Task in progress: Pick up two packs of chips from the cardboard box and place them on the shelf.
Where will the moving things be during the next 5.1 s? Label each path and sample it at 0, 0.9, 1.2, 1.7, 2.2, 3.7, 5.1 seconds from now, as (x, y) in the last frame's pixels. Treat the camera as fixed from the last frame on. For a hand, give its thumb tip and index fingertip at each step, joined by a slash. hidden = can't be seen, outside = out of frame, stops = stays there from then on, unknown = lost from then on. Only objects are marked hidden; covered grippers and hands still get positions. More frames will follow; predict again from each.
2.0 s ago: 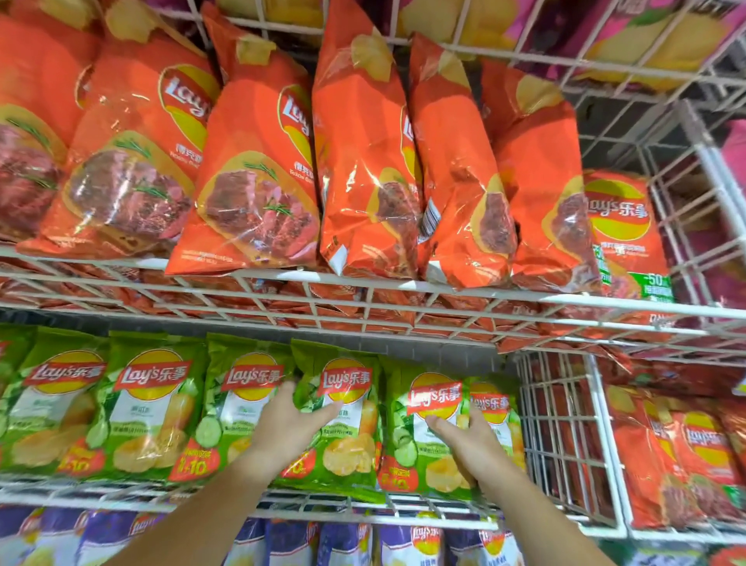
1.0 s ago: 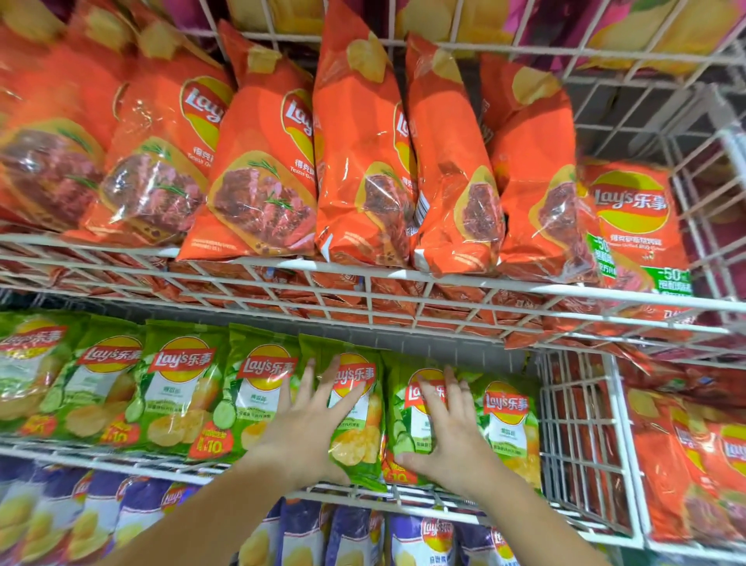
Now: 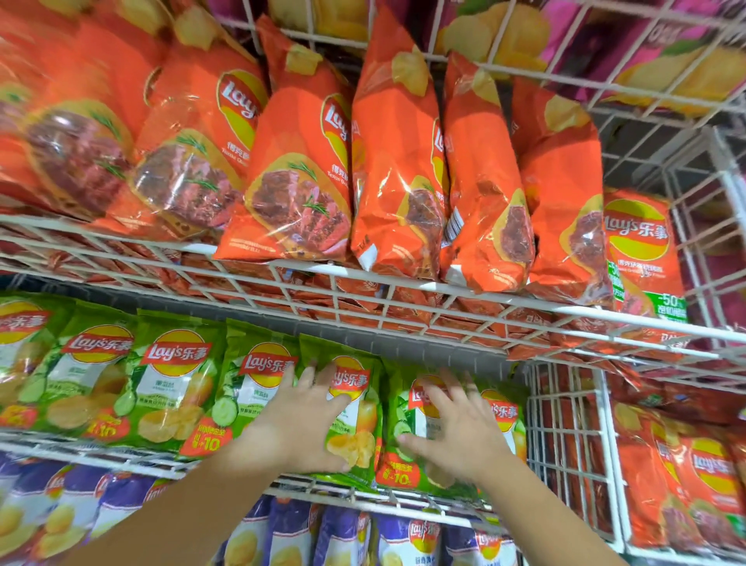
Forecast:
left hand: (349, 463)/(349, 393) outside/(294, 497) outside outside outside outside outside
right hand: (399, 435)/(418, 376) outside/(397, 515) outside outside outside outside outside

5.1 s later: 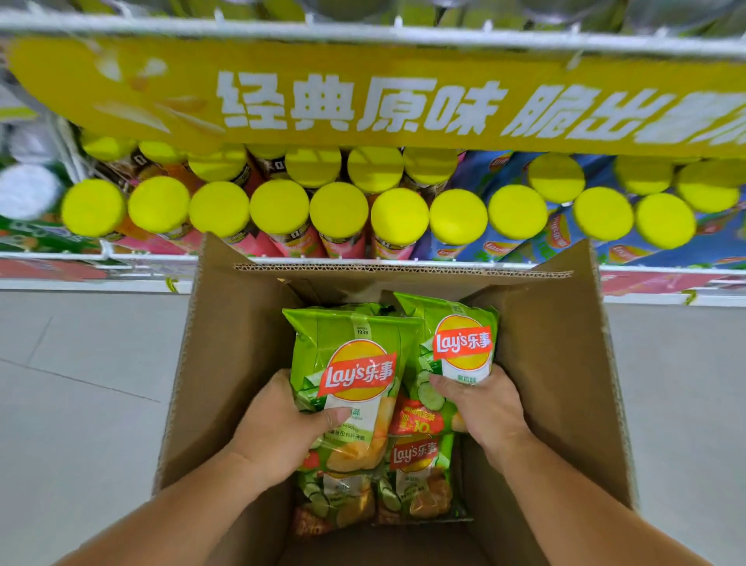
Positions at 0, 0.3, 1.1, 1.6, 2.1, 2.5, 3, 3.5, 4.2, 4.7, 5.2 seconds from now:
green Lay's chip bag: (350, 387) (315, 392) hidden hidden hidden hidden hidden hidden hidden hidden hidden
green Lay's chip bag: (449, 364) (472, 381) hidden hidden hidden hidden hidden hidden hidden hidden hidden
left hand: (350, 411)/(333, 382) (320, 419)/(302, 384) unknown
right hand: (430, 378)/(445, 373) (463, 403)/(480, 384) unknown

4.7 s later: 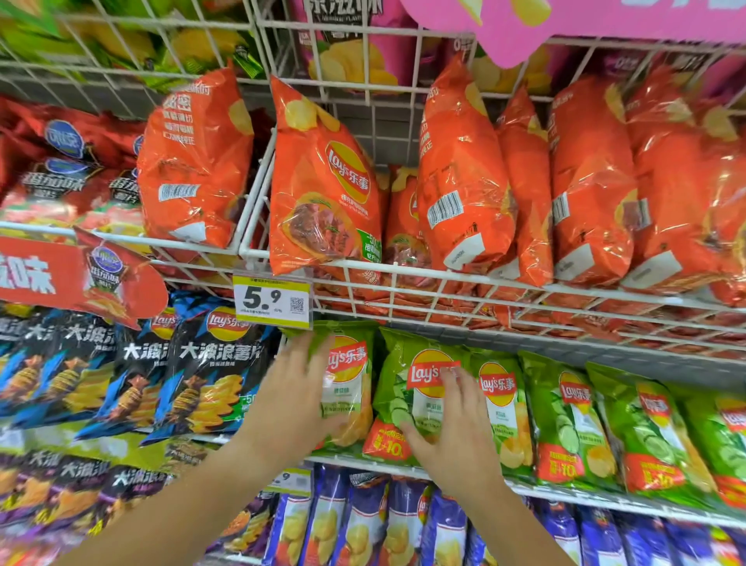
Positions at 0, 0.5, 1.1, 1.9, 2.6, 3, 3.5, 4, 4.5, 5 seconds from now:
left hand: (359, 429)/(333, 341) (347, 449)/(351, 359) (351, 429)/(356, 364) outside/(396, 470) outside outside outside outside outside outside
right hand: (398, 419)/(439, 366) (382, 433)/(414, 363) (380, 435)/(411, 363) (479, 545)/(474, 455) outside outside outside outside outside outside

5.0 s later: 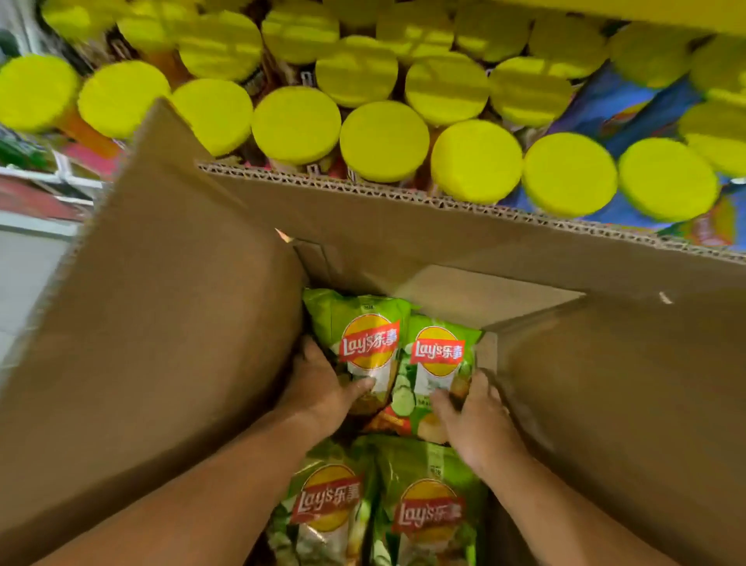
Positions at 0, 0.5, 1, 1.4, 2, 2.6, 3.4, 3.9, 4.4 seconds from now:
green Lay's chip bag: (361, 348) (361, 354) (353, 341) (310, 385) hidden hidden hidden hidden hidden
green Lay's chip bag: (431, 376) (435, 380) (463, 383) (563, 434) hidden hidden hidden hidden hidden
left hand: (375, 380)/(312, 335) (369, 367)/(332, 346) (362, 359)/(314, 335) (324, 423)/(238, 369) unknown
right hand: (433, 386)/(463, 381) (430, 370)/(449, 373) (461, 380)/(480, 369) (563, 452)/(589, 416) unknown

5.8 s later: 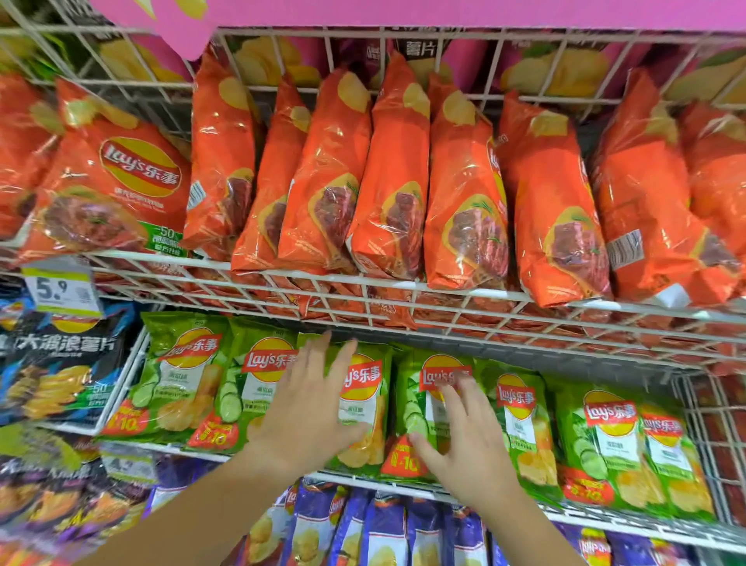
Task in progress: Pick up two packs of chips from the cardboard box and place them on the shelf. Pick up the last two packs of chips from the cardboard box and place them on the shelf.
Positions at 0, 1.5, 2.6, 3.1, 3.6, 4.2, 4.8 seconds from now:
left hand: (374, 432)/(356, 342) (379, 497)/(376, 424) outside outside outside outside outside
right hand: (410, 430)/(435, 381) (420, 487)/(426, 424) outside outside outside outside outside

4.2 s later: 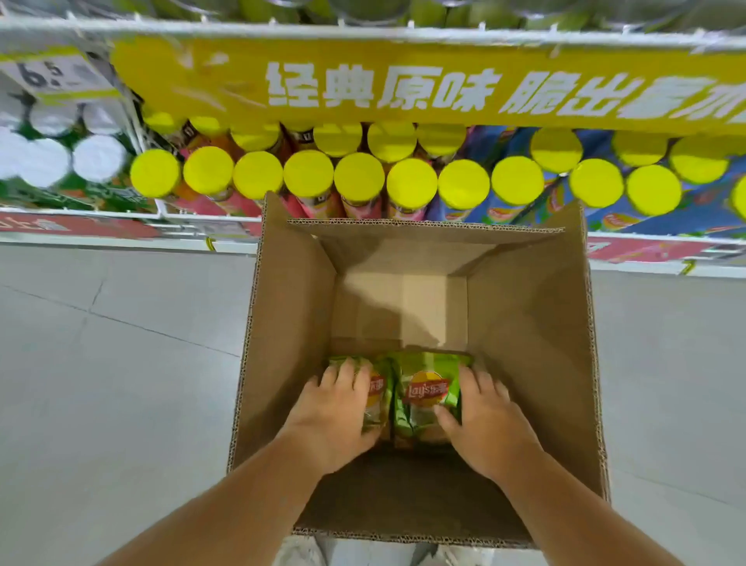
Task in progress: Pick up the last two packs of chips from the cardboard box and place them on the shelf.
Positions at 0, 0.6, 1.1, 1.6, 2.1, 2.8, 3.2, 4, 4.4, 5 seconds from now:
green Lay's chip bag: (366, 397) (360, 397) (364, 392) (358, 343) (311, 263) hidden hidden hidden hidden hidden
green Lay's chip bag: (428, 397) (429, 397) (429, 394) (461, 353) (551, 311) hidden hidden hidden hidden hidden
left hand: (380, 421)/(368, 354) (375, 413)/(333, 393) (380, 405)/(346, 384) (378, 363)/(335, 339) (357, 302)/(252, 194) unknown
right hand: (435, 398)/(458, 359) (426, 405)/(460, 384) (414, 394)/(435, 389) (451, 363)/(471, 350) (523, 330)/(553, 294) unknown

